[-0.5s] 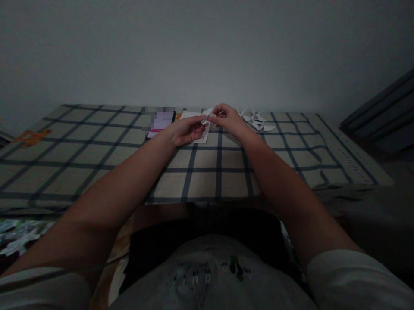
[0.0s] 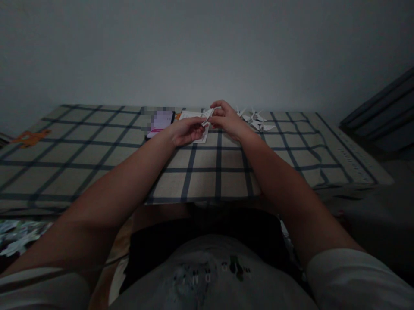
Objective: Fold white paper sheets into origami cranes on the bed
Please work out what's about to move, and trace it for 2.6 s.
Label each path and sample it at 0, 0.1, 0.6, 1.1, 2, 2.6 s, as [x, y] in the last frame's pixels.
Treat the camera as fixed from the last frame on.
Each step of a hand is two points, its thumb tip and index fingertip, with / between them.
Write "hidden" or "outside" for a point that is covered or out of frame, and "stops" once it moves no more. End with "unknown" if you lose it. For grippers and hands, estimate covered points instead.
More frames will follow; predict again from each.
left hand: [205, 119]/[206, 119] [205, 120]/[206, 119] [207, 121]/[206, 122] [211, 121]/[206, 122] [208, 114]/[206, 118] [201, 107]/[199, 113]
right hand: [207, 119]/[211, 108] [208, 120]/[211, 109] [212, 105]/[215, 106] [206, 113]/[210, 103] [208, 109]/[212, 117] [212, 101]/[216, 110]

